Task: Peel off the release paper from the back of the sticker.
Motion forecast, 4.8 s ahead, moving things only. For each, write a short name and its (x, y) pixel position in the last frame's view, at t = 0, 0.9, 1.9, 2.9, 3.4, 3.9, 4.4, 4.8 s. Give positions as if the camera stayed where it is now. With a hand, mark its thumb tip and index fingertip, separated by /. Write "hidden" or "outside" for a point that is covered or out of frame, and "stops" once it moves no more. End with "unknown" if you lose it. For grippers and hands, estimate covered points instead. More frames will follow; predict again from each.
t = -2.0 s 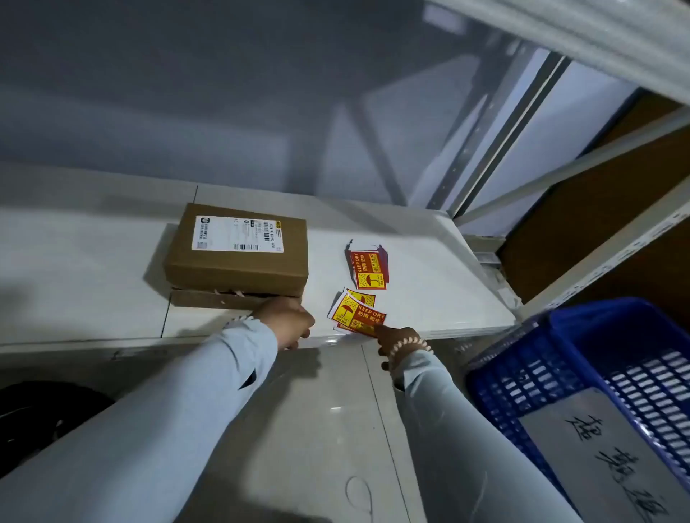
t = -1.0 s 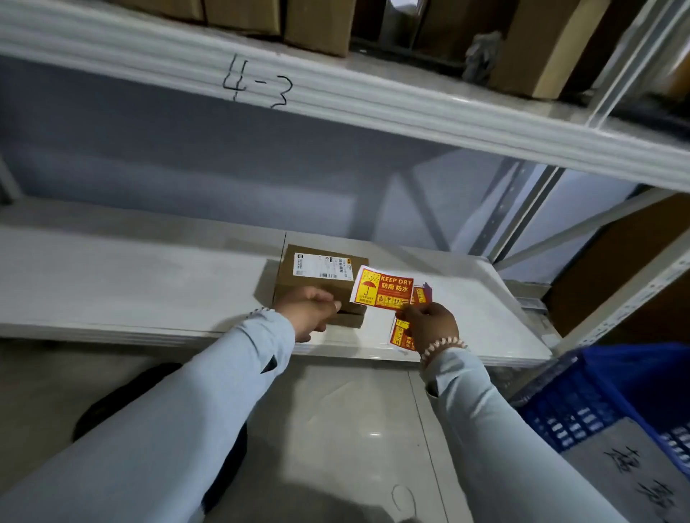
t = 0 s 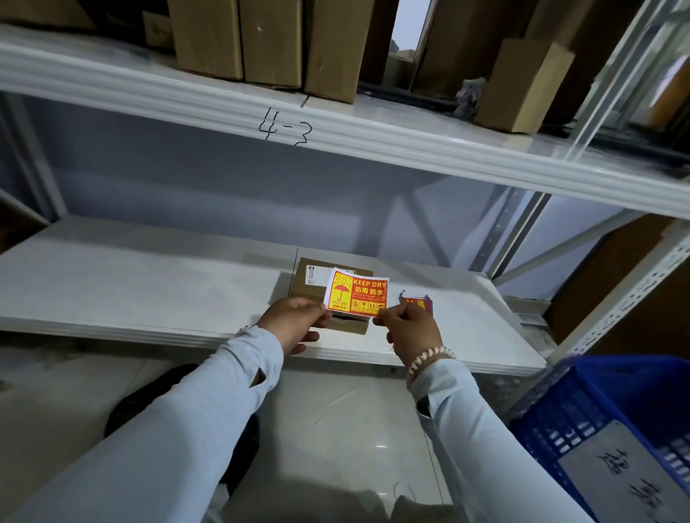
red and yellow keep-dry sticker: (357, 293) (334, 302) (342, 322) (350, 317) (353, 321) (365, 314) (355, 317) (352, 320)
left hand: (323, 303)/(330, 311) (335, 310)/(340, 314) (325, 317)/(326, 319) (338, 320)/(346, 317) (336, 322)/(337, 325) (327, 319)/(340, 311) (334, 317)/(321, 318) (332, 303)/(329, 313)
right hand: (386, 311)/(381, 321) (338, 310)/(341, 310) (358, 321)/(350, 325) (359, 320)/(359, 321) (366, 329)/(355, 326) (378, 324)/(371, 321) (352, 303)/(348, 313) (347, 310)/(347, 319)

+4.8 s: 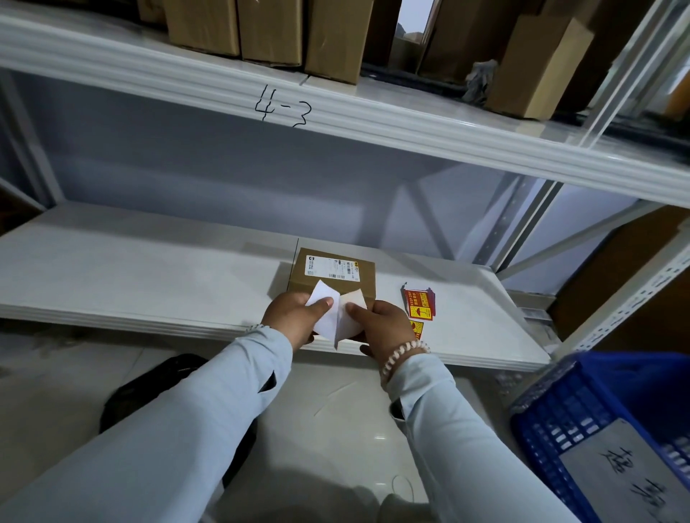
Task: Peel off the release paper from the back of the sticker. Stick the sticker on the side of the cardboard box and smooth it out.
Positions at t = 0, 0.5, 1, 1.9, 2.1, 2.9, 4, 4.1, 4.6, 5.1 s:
red and yellow keep-dry sticker: (351, 313) (354, 307) (355, 302) (402, 307) (383, 303) (357, 315) (342, 293) (336, 302) (339, 310) (328, 304)
white release paper: (323, 307) (317, 298) (312, 295) (237, 284) (212, 281) (213, 296) (260, 299) stops
left hand: (331, 295)/(327, 305) (315, 285)/(316, 288) (304, 283)/(306, 283) (222, 269)/(222, 270) (198, 284)/(202, 276) (199, 301)/(200, 301) (257, 260)/(253, 266) (295, 250)/(299, 257) (343, 295)/(344, 291) (318, 297)/(313, 297)
right hand: (346, 302)/(347, 311) (357, 301)/(353, 304) (363, 301)/(361, 304) (414, 309)/(409, 308) (397, 300)/(395, 302) (367, 304)/(364, 307) (363, 301)/(343, 303) (349, 311)/(343, 310) (344, 307)/(362, 290) (344, 301)/(344, 304)

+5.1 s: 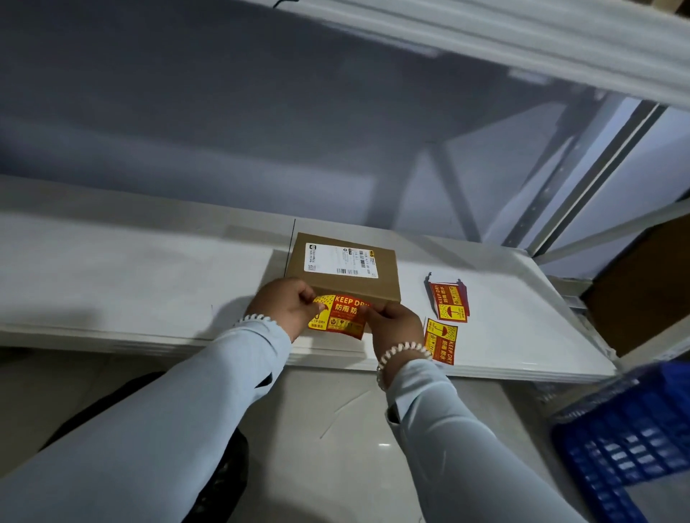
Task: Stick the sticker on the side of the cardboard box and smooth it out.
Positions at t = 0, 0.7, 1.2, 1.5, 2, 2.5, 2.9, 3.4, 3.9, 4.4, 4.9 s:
left hand: (324, 304)/(317, 303) (327, 305)/(309, 309) (326, 302)/(310, 305) (323, 304)/(312, 298) (334, 304)/(317, 297) (331, 300)/(315, 291) (332, 299)/(313, 282) (327, 301)/(314, 271) (338, 318)/(314, 267) (320, 314)/(311, 263) (311, 318)/(305, 275)
right hand: (360, 309)/(360, 313) (366, 311)/(367, 313) (367, 308)/(368, 310) (368, 308)/(369, 309) (368, 308)/(369, 309) (367, 305)/(369, 308) (368, 305)/(369, 311) (386, 299)/(397, 297) (347, 314)/(374, 284) (370, 315)/(372, 280) (347, 318)/(374, 287)

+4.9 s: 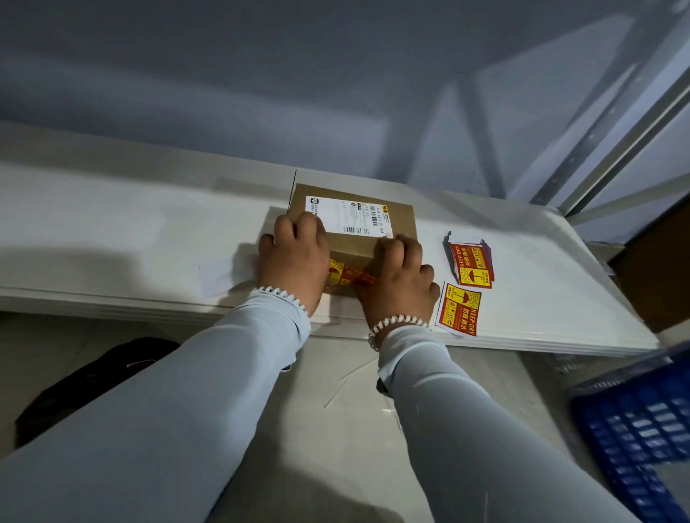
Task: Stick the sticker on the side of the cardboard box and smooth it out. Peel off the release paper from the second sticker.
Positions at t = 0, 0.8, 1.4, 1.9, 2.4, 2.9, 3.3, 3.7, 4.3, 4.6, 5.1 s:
brown cardboard box with label: (351, 237) (351, 237) (351, 237) (351, 237) (357, 235) (394, 249) hidden hidden hidden hidden hidden
red and yellow keep-dry sticker: (350, 276) (350, 275) (350, 274) (353, 272) (351, 270) (380, 277) (379, 278) (379, 278) (379, 278) hidden hidden
red and yellow keep-dry sticker: (459, 310) (459, 310) (459, 310) (459, 310) (459, 310) (458, 295) (462, 301) (464, 305) (459, 261) (456, 354) (677, 379)
left hand: (314, 280)/(306, 230) (336, 277)/(316, 219) (326, 256)/(318, 220) (334, 269)/(316, 229) (304, 264)/(314, 222) (295, 232)/(289, 210) (300, 228)/(264, 199) (306, 231)/(281, 219) (327, 236)/(344, 234) (344, 284)/(346, 283) (445, 392)/(468, 359)
right hand: (356, 281)/(388, 245) (348, 277)/(381, 244) (383, 269)/(383, 243) (361, 269)/(386, 241) (401, 286)/(417, 240) (445, 303)/(466, 296) (432, 312)/(473, 319) (449, 313)/(481, 312) (455, 293)/(453, 283) (464, 307)/(441, 289) (585, 272)/(559, 270)

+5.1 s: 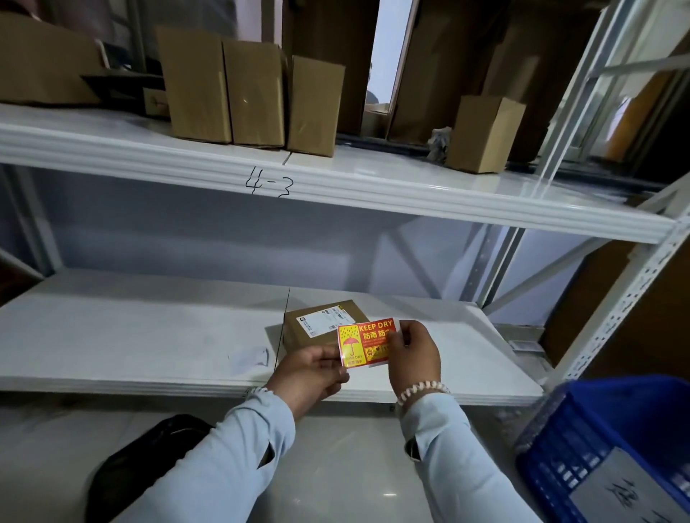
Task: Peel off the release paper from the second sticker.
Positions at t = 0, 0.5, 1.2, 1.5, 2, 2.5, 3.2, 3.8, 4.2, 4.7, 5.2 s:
red and yellow keep-dry sticker: (368, 342) (372, 336) (340, 354) (342, 358) (347, 362) (362, 355) (345, 358) (345, 352) (335, 363) (345, 351) (354, 346)
white release paper: hidden hidden hidden hidden hidden (352, 347) (334, 358) (328, 362) (325, 370) (329, 353) (324, 350)
left hand: (345, 374)/(351, 360) (342, 352)/(351, 358) (333, 346)/(337, 353) (334, 350)/(333, 358) (335, 357)/(338, 362) (338, 357)/(338, 363) (328, 330)/(337, 340) (317, 325)/(326, 362) (322, 327)/(332, 364) (307, 322)/(328, 348) (298, 320)/(314, 345)
right hand: (396, 330)/(390, 331) (393, 330)/(397, 327) (343, 342)/(342, 351) (355, 345)/(347, 356) (362, 347)/(352, 349) (374, 346)/(370, 346) (344, 337)/(337, 345) (360, 323)/(338, 336) (334, 333)/(338, 364) (362, 328)/(345, 340) (390, 326)/(368, 342)

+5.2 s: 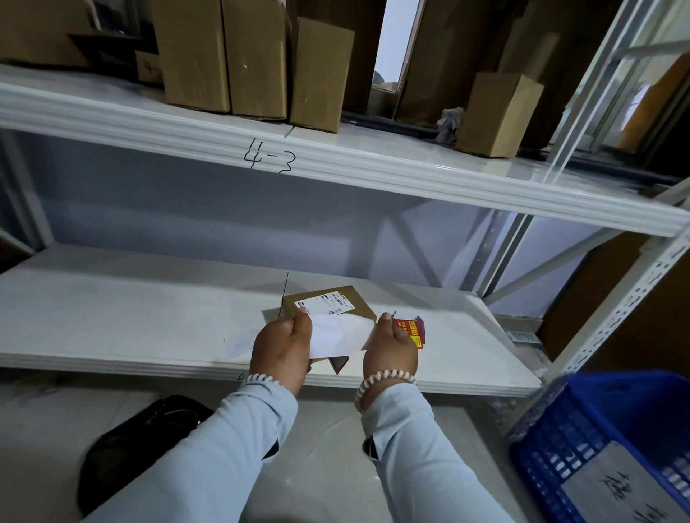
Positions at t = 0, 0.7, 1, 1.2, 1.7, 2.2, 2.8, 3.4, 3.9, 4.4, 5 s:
red and yellow keep-dry sticker: (357, 333) (378, 324) (366, 325) (362, 327) (368, 335) (351, 325) (335, 306) (337, 310) (343, 316) (321, 316) (323, 327)
white release paper: (323, 336) (346, 334) (331, 331) (331, 332) (334, 335) (314, 329) (307, 312) (306, 308) (316, 315) (290, 320) (290, 317)
left hand: (297, 304)/(313, 330) (321, 322)/(347, 339) (354, 331)/(351, 349) (349, 346)/(349, 350) (341, 348)/(340, 356) (318, 344)/(317, 346) (319, 326)/(320, 331) (316, 323)/(322, 341) (313, 326)/(310, 347) (313, 318)/(313, 333) (294, 314)/(297, 322)
right hand: (393, 314)/(370, 330) (400, 312)/(388, 325) (400, 310)/(371, 324) (398, 309)/(373, 324) (401, 312)/(381, 332) (408, 315)/(358, 341) (332, 324)/(327, 346) (333, 326)/(335, 352) (350, 332)/(350, 351) (325, 342)/(326, 354) (329, 338)/(336, 347)

